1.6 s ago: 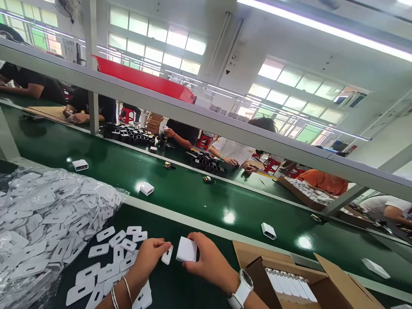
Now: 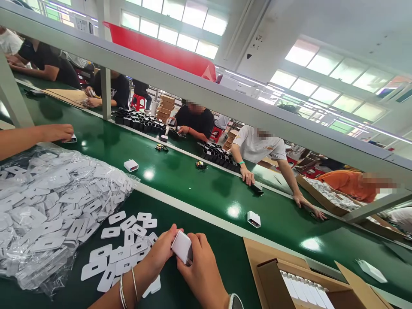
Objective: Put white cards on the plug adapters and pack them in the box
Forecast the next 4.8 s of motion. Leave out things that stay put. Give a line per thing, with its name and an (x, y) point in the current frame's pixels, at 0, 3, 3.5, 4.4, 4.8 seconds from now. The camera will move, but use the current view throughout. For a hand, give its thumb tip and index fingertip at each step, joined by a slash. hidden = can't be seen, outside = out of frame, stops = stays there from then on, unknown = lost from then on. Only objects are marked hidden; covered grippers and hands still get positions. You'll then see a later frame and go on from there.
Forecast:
white plug adapter: (182, 246) outside outside hidden hidden
white plug adapter: (254, 219) (254, 219) (254, 219) (254, 219) (170, 176)
white slotted card: hidden hidden hidden (153, 224) (151, 206)
right hand: (185, 256)/(182, 242) outside outside/(324, 307) (213, 214)/(210, 210) (170, 178)/(174, 177)

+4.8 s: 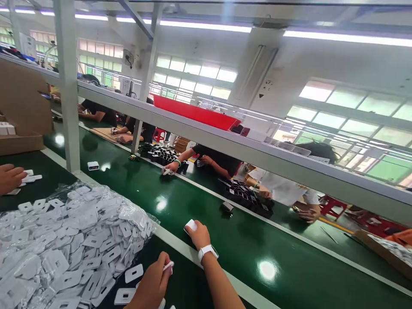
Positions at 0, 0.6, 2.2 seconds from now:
white plug adapter: (191, 227) (200, 285) outside
white slotted card: (168, 266) (182, 290) outside
left hand: (171, 263)/(171, 267) (169, 268)/(180, 264) outside/(194, 299)
right hand: (188, 224)/(192, 223) (198, 288)/(206, 270) outside

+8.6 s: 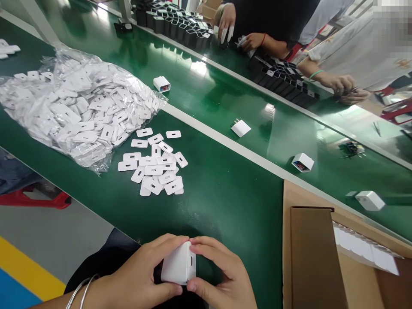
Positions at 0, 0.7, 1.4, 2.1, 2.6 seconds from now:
white plug adapter: (178, 264) (169, 286) (171, 294) (173, 261) (178, 296)
white slotted card: (192, 263) (203, 284) (189, 292) (184, 250) hidden
left hand: (177, 291)/(193, 246) (172, 272)/(188, 300) (169, 268)/(187, 292) (178, 277)/(188, 251) outside/(186, 265)
right hand: (185, 282)/(188, 250) outside/(206, 264) outside/(187, 277) (172, 278)/(181, 250) outside/(188, 269)

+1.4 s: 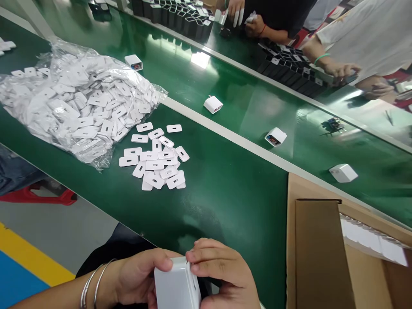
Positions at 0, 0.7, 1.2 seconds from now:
white plug adapter: (175, 286) (176, 253) (183, 287)
white slotted card: (193, 284) (187, 243) hidden
left hand: (173, 261)/(191, 283) (182, 269)/(191, 244) outside/(190, 258)
right hand: outside/(190, 269) (176, 270)/(185, 243) (174, 304)/(192, 261)

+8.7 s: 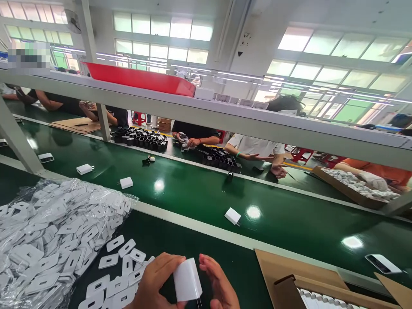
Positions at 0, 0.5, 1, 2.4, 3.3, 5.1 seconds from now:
white plug adapter: (187, 280) (196, 308) outside outside hidden hidden
left hand: (184, 293)/(186, 261) outside/(196, 296) outside/(196, 295) outside (163, 277)/(171, 254) unknown
right hand: (207, 306)/(198, 268) (216, 301)/(197, 299) (210, 308)/(195, 290) outside (238, 229)/(235, 227) unknown

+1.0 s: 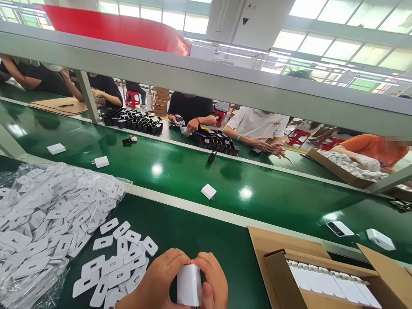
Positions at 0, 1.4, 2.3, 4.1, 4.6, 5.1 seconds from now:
white plug adapter: (189, 285) outside hidden hidden outside outside
left hand: (181, 294)/(192, 273) outside (159, 256)/(168, 234) unknown
right hand: (206, 285)/(191, 268) outside (237, 211)/(233, 208) unknown

